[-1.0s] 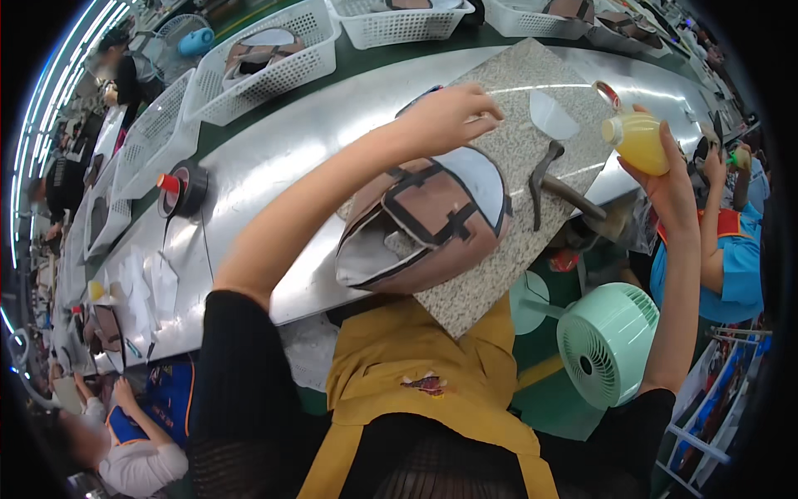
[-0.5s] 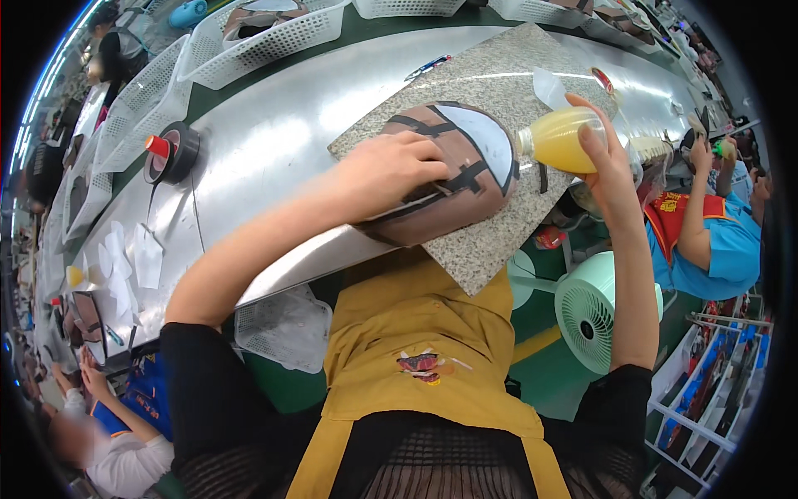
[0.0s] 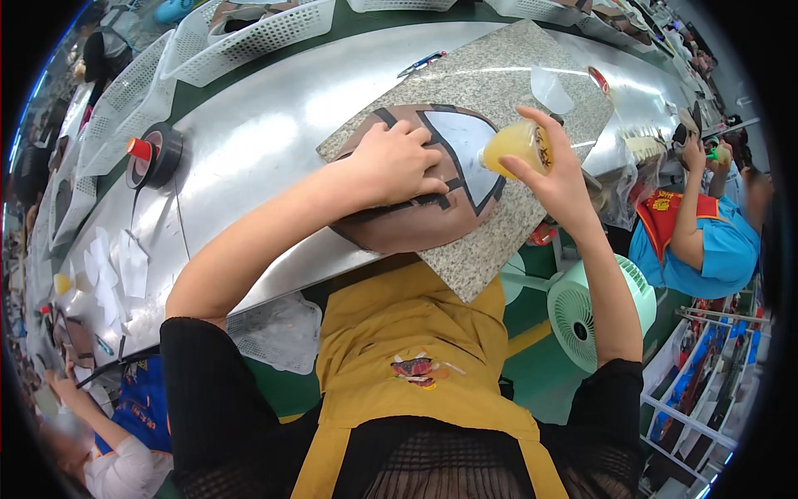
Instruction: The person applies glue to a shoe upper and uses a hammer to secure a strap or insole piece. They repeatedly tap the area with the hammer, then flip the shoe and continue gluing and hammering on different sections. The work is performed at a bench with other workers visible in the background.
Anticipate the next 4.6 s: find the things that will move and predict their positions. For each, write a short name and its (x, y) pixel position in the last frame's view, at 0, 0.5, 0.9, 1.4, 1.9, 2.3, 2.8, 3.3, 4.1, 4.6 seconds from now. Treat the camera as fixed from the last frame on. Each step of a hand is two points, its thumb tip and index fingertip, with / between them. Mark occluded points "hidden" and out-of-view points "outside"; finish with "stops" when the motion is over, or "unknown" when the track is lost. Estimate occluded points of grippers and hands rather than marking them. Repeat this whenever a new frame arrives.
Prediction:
yellow glue bottle: (516, 150) (456, 109) (475, 103) (489, 114) (490, 157) (481, 144) (500, 165) (489, 105) (490, 111) (457, 110)
right hand: (506, 162)/(521, 112) (441, 122)/(447, 78) (462, 117)/(460, 76) (476, 128)/(480, 80) (479, 165)/(477, 116) (468, 158)/(465, 110) (490, 176)/(495, 128) (478, 118)/(484, 77) (479, 120)/(489, 80) (444, 122)/(446, 77)

